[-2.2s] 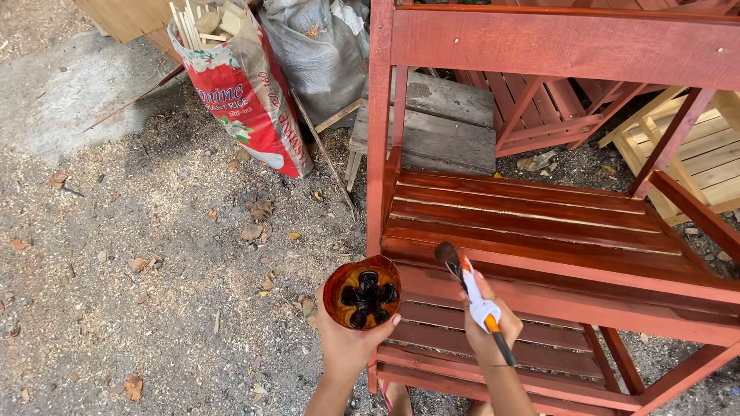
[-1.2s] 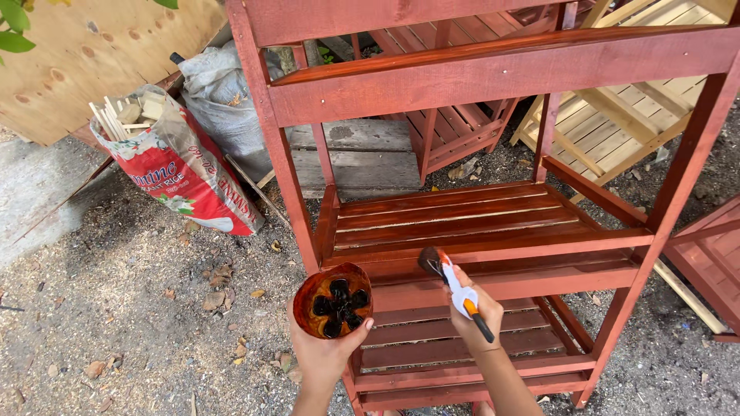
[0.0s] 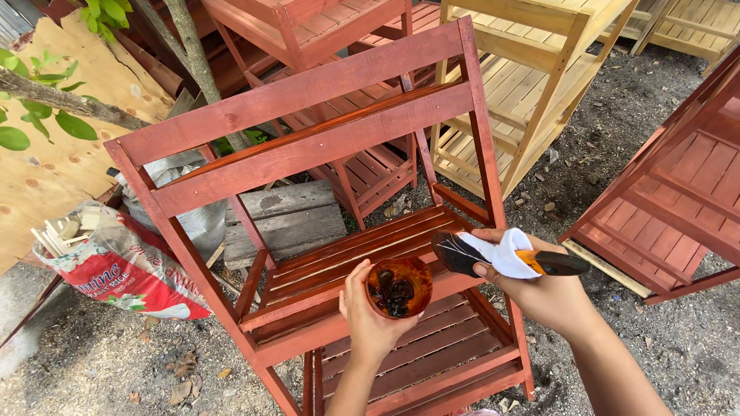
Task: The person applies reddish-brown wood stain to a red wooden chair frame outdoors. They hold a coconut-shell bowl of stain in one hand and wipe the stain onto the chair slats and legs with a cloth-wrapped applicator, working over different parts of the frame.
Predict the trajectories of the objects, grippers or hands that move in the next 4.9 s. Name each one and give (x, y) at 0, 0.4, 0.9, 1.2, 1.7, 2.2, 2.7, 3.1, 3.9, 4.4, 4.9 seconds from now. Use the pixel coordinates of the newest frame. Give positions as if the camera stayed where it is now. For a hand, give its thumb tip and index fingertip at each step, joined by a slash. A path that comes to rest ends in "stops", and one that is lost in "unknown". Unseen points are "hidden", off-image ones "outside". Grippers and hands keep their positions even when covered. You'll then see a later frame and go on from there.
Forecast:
stain-coated cut plastic bottle bowl: (398, 288) (402, 305) (405, 305) (408, 298) (388, 301) (389, 316) (395, 301) (397, 297) (390, 299) (331, 338) (324, 337)
cloth-wrapped brush with orange and black handle: (504, 255) (423, 296) (426, 302) (447, 312) (502, 277) (504, 263) (476, 287) (539, 260) (525, 263) (408, 296) (471, 263)
left hand: (420, 313)/(371, 265) (427, 333)/(388, 273) (428, 329)/(390, 273) (421, 329)/(389, 272) (416, 316)/(368, 288) (418, 325)/(367, 305) (423, 311)/(376, 288) (427, 308)/(377, 285) (420, 309)/(370, 289) (364, 336)/(313, 336) (356, 334)/(305, 340)
right hand: (478, 272)/(477, 238) (415, 317)/(418, 294) (416, 321)/(422, 304) (431, 326)/(417, 292) (495, 275)/(499, 268) (489, 262)/(498, 247) (454, 286)/(463, 270) (519, 255)/(532, 244) (503, 262)/(514, 249) (392, 298)/(398, 280) (458, 266)/(460, 250)

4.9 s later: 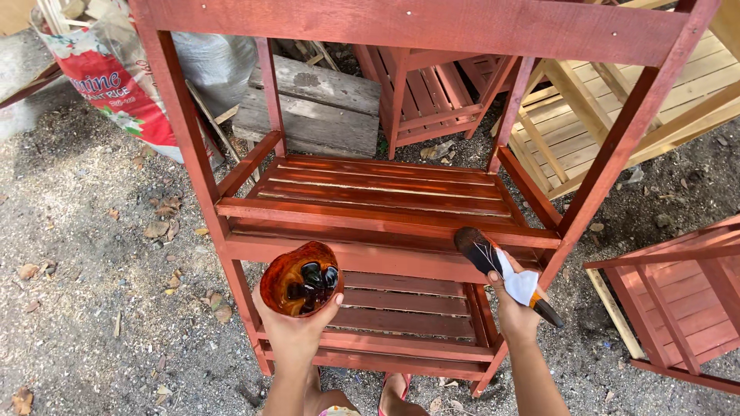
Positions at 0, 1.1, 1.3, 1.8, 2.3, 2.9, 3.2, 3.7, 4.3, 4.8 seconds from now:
stain-coated cut plastic bottle bowl: (301, 281) (228, 302) (200, 306) (186, 305) (190, 274) (341, 278) (399, 306) (513, 328) (587, 268) (562, 225)
cloth-wrapped brush with orange and black handle: (508, 275) (304, 229) (250, 223) (255, 224) (344, 238) (567, 325) (537, 415) (558, 331) outside (739, 149)
left hand: (338, 296)/(279, 272) (268, 308)/(206, 294) (244, 309)/(174, 302) (228, 307)/(154, 300) (229, 291)/(152, 258) (353, 319)/(318, 238) (403, 355)/(386, 259) (518, 380)/(512, 280) (616, 315)/(571, 234) (584, 265)/(532, 201)
right hand: (489, 271)/(502, 253) (284, 222)/(297, 200) (232, 221)/(240, 197) (241, 221)/(252, 200) (334, 232)/(344, 212) (548, 308)/(570, 311) (484, 393)/(523, 365) (551, 353)/(574, 353) (733, 302)/outside (716, 146)/(739, 128)

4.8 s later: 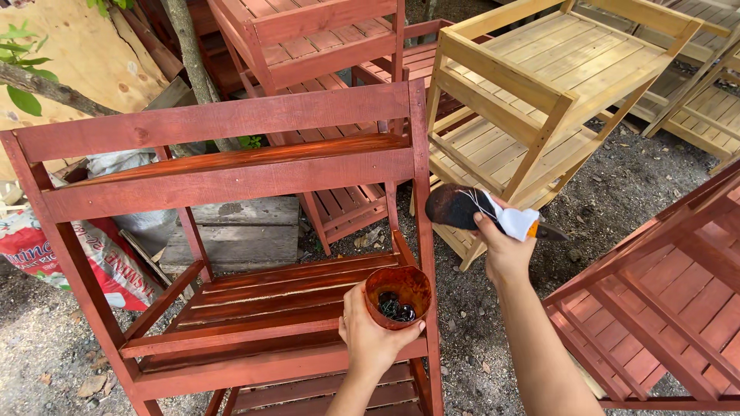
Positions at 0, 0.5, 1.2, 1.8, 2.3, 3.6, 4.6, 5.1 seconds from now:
stain-coated cut plastic bottle bowl: (397, 297) (369, 295) (363, 293) (363, 289) (364, 284) (368, 338) outside outside
cloth-wrapped brush with orange and black handle: (495, 215) (468, 267) (463, 240) (451, 140) (440, 189) (455, 366) outside outside
left hand: (419, 326)/(372, 283) (394, 318)/(349, 283) (390, 313)/(344, 280) (392, 309)/(344, 273) (393, 304)/(344, 272) (393, 368)/(345, 318) outside outside
right hand: (480, 216)/(491, 201) (448, 271)/(451, 251) (445, 241)/(439, 222) (438, 145)/(434, 129) (435, 199)/(426, 174) (438, 374)/(439, 352) outside outside

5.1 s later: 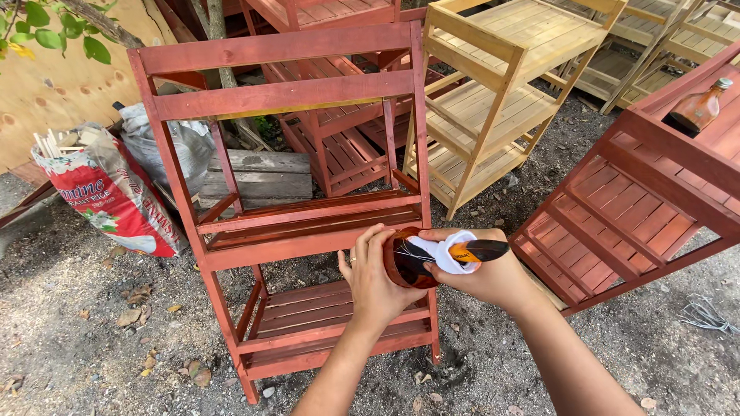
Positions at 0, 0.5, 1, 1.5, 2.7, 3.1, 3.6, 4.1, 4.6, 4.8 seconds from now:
stain-coated cut plastic bottle bowl: (408, 260) (425, 258) (434, 241) (418, 261) (410, 271) (409, 271) (403, 288) (401, 295) (406, 291) (409, 296)
cloth-wrapped brush with orange and black handle: (447, 252) (448, 257) (514, 227) (470, 203) (451, 151) (447, 192) (448, 245) (454, 246) (445, 255) (447, 243)
left hand: (431, 286)/(391, 229) (445, 289)/(414, 229) (457, 260)/(409, 227) (441, 269)/(393, 255) (429, 275)/(385, 265) (429, 275)/(387, 267) (424, 290)/(383, 284) (423, 297)/(381, 293) (427, 293)/(386, 290) (430, 298)/(388, 295)
right hand: (430, 270)/(426, 239) (434, 271)/(430, 243) (504, 230)/(501, 207) (456, 213)/(453, 196) (434, 146)/(431, 146) (432, 193)/(429, 184) (441, 253)/(431, 245) (443, 257)/(434, 248) (436, 256)/(428, 249) (435, 250)/(429, 240)

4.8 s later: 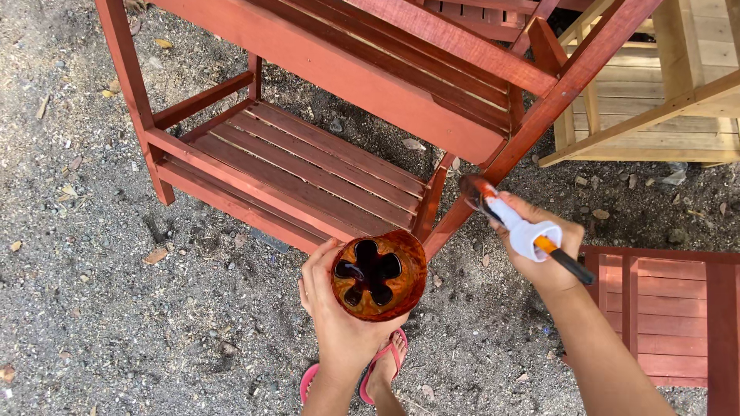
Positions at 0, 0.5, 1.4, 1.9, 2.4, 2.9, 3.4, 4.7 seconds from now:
stain-coated cut plastic bottle bowl: (378, 275) (353, 306) (352, 319) (342, 318) (336, 317) (332, 315) (309, 323) (302, 316)
cloth-wrapped brush with orange and black handle: (524, 229) (495, 255) (438, 297) (409, 314) (411, 316) (411, 316) (404, 309) (396, 318)
left hand: (411, 303)/(344, 248) (379, 339)/(324, 280) (380, 343)/(322, 295) (375, 339)/(314, 296) (365, 334)/(307, 296) (360, 334)/(299, 297) (338, 342)/(277, 309) (333, 334)/(269, 303)
right hand: (493, 222)/(498, 201) (471, 248)/(472, 233) (434, 293)/(429, 274) (402, 310)/(391, 288) (413, 317)/(395, 305) (410, 314)/(394, 303) (401, 317)/(382, 304) (392, 324)/(376, 307)

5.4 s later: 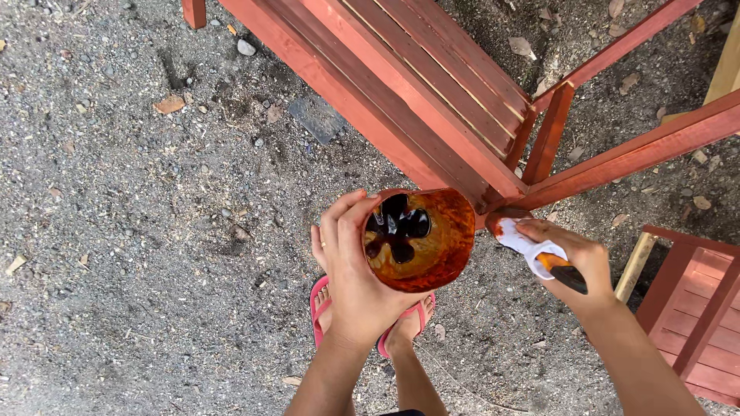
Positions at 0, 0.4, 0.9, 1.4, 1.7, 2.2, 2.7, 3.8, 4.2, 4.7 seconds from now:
stain-coated cut plastic bottle bowl: (417, 239) (408, 250) (411, 262) (408, 273) (435, 297) (414, 309) (533, 366) (508, 391) (360, 336) (305, 137)
cloth-wrapped brush with orange and black handle: (535, 250) (460, 266) (733, 216) (497, 259) (515, 287) outside outside outside outside (431, 316)
left hand: (444, 277)/(375, 201) (437, 294)/(368, 215) (448, 308)/(365, 214) (442, 321)/(374, 219) (461, 344)/(417, 249) (446, 356)/(404, 277) (541, 402)/(531, 332) (481, 398)/(497, 353) (344, 343)/(355, 313) (327, 217)/(283, 43)
right hand: (516, 253)/(513, 225) (446, 255)/(445, 233) (693, 207)/(708, 182) (486, 258)/(493, 230) (500, 273)/(521, 260) outside outside outside/(541, 409) (346, 409)/(384, 375) (392, 293)/(449, 278)

